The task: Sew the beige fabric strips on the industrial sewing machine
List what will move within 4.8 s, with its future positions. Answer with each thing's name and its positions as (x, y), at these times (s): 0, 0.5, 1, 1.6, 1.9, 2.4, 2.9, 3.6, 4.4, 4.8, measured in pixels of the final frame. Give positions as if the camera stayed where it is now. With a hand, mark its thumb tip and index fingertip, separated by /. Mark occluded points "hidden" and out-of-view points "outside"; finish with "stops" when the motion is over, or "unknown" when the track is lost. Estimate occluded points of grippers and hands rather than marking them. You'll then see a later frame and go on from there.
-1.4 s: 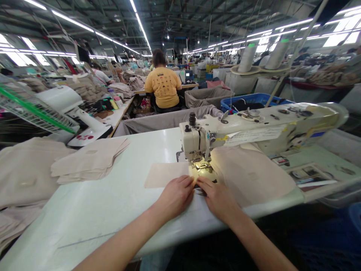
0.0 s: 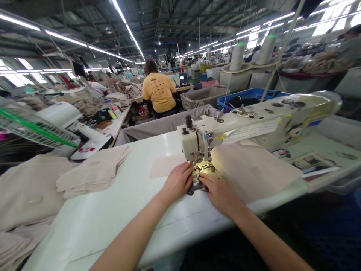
folded beige fabric strip: (170, 166) (168, 168) (202, 209) (202, 209) (202, 208) (201, 199) (193, 181) (193, 181) (192, 179) (182, 187)
small metal thread snips: (203, 187) (202, 187) (206, 192) (206, 192) (206, 193) (210, 202) (211, 182) (214, 189) stops
left hand: (192, 177)/(196, 169) (191, 175)/(193, 166) (194, 186)/(198, 180) (194, 184)/(198, 177) (194, 184)/(198, 176) (202, 207)/(206, 195) (195, 187)/(199, 181) (195, 189)/(200, 181) (196, 190)/(199, 179) (189, 200)/(192, 187)
right hand: (209, 188)/(198, 179) (205, 185)/(196, 178) (206, 193)/(200, 187) (208, 192)/(200, 186) (208, 192)/(200, 186) (214, 201)/(202, 190) (211, 182)/(202, 177) (213, 188)/(207, 186) stops

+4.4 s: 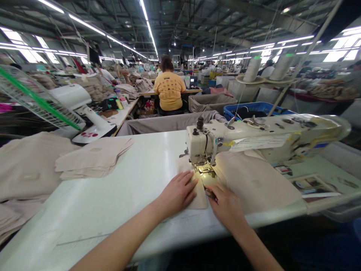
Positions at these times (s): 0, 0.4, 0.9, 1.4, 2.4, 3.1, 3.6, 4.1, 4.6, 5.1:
folded beige fabric strip: (192, 181) (181, 187) (182, 184) (182, 185) (182, 193) hidden hidden hidden hidden hidden
beige fabric piece with small patch: (256, 181) (256, 181) (256, 181) (256, 181) (256, 181) (256, 181) (256, 181) (254, 177) (257, 179) (217, 218)
small metal thread snips: (211, 194) (212, 196) (214, 195) (215, 197) (212, 198) (254, 213) (248, 214) (257, 207) (260, 226) (269, 231)
left hand: (195, 192)/(199, 182) (187, 201)/(191, 188) (188, 206)/(192, 195) (187, 207)/(191, 196) (192, 230)/(192, 203) (184, 169)/(185, 169) (210, 203)/(216, 199) (228, 211)/(236, 205) (232, 188)/(242, 181) (185, 234)/(201, 223)
right hand: (211, 193)/(205, 190) (211, 193)/(206, 190) (213, 194)/(208, 190) (213, 195)/(208, 190) (213, 197)/(205, 191) (247, 215)/(247, 212) (248, 213)/(247, 216) (249, 204)/(251, 212) (255, 211)/(248, 211) (246, 225)/(245, 218)

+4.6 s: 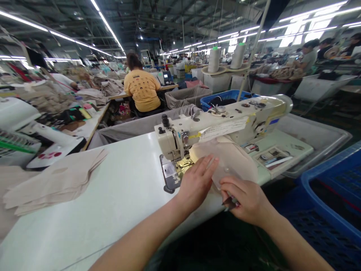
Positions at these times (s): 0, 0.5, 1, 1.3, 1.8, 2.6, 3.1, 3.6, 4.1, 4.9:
beige fabric piece with small patch: (225, 164) (192, 208) (165, 198) (161, 191) (160, 196) (158, 199) (157, 198) (159, 197) stops
small metal thread snips: (230, 203) (236, 206) (202, 202) (203, 183) (197, 192) (197, 190) (196, 190) (198, 189) (194, 187) (193, 186)
left hand: (208, 177)/(216, 168) (170, 230)/(183, 216) (143, 208)/(153, 205) (141, 196)/(148, 198) (138, 205)/(135, 193) (137, 207)/(144, 201) (137, 205)/(145, 200) (137, 204)/(146, 201) (139, 201)/(144, 202) (138, 202)/(142, 199)
right hand: (227, 192)/(221, 194) (219, 206)/(219, 201) (194, 208)/(192, 208) (189, 185)/(198, 185) (186, 193)/(189, 193) (186, 191)/(189, 190) (185, 191)/(188, 190) (185, 189)/(189, 189) (187, 186)/(189, 191) (188, 186)/(188, 190)

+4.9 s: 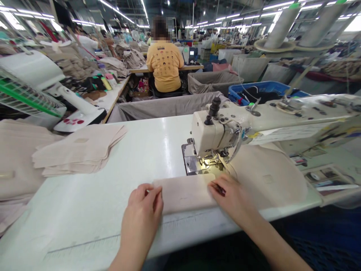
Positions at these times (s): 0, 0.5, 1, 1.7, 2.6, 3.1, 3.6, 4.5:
beige fabric piece with small patch: (185, 193) (185, 171) (192, 165) (181, 189) (183, 191) (183, 191) (182, 185) (192, 162)
small metal thread snips: (219, 189) (209, 194) (208, 195) (221, 199) (214, 198) (213, 198) (209, 200) (207, 191)
left hand: (159, 193)/(161, 190) (186, 165)/(181, 154) (192, 161)/(192, 149) (175, 190)/(167, 174) (180, 193)/(168, 174) (179, 191)/(169, 173) (182, 185)/(174, 167) (195, 157)/(198, 152)
right hand: (213, 187)/(213, 191) (206, 192)/(205, 187) (209, 192)/(204, 186) (210, 193)/(206, 187) (204, 197)/(198, 190) (205, 196)/(199, 193) (209, 199)/(204, 194) (206, 188)/(204, 186)

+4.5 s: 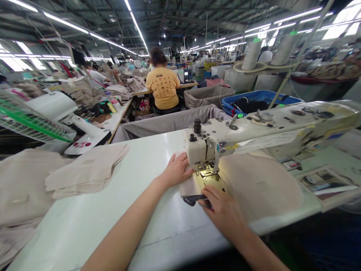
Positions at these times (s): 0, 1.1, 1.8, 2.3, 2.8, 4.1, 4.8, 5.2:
beige fabric piece with small patch: (190, 175) (188, 170) (184, 158) (184, 157) (182, 156) (175, 198) (173, 198) (172, 190)
small metal thread snips: (205, 203) (206, 202) (202, 193) (204, 194) (203, 193) (207, 201) (206, 202) (205, 196)
left hand: (192, 170)/(195, 164) (198, 201)/(204, 196) (193, 183)/(199, 177) (193, 184)/(198, 175) (193, 183)/(196, 173) (193, 189)/(201, 181) (199, 199)/(203, 193) (199, 199)/(204, 194)
right hand: (204, 200)/(202, 198) (208, 201)/(201, 193) (203, 193)/(200, 185) (204, 193)/(201, 187) (204, 193)/(201, 187) (207, 200)/(201, 195) (208, 203)/(202, 195) (206, 197)/(200, 190)

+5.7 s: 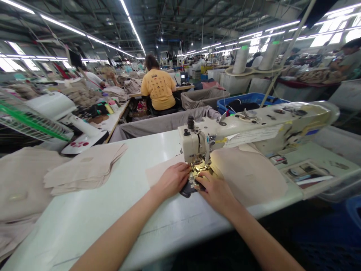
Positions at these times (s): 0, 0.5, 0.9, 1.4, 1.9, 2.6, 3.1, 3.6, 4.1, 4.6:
beige fabric piece with small patch: (168, 171) (168, 171) (166, 176) (176, 203) (176, 191) (170, 187) (169, 187) (170, 185) (167, 166) (167, 165)
small metal thread snips: (200, 187) (199, 188) (204, 185) (209, 185) (207, 201) (202, 191) (202, 192) (205, 198) (198, 182) (200, 189)
left hand: (190, 175)/(194, 172) (189, 177)/(194, 172) (189, 183)/(193, 175) (171, 178)/(172, 177) (160, 182)/(157, 183) (196, 185)/(194, 179) (196, 185)/(197, 176) (196, 199)/(201, 191) (191, 176)/(194, 176) (189, 177)/(193, 171)
right hand: (197, 186)/(195, 181) (199, 187)/(195, 181) (204, 184)/(200, 180) (210, 184)/(202, 179) (213, 202)/(198, 199) (213, 193)/(197, 187) (211, 192)/(197, 187) (214, 199)/(197, 188) (202, 181)/(193, 179) (208, 189)/(195, 182)

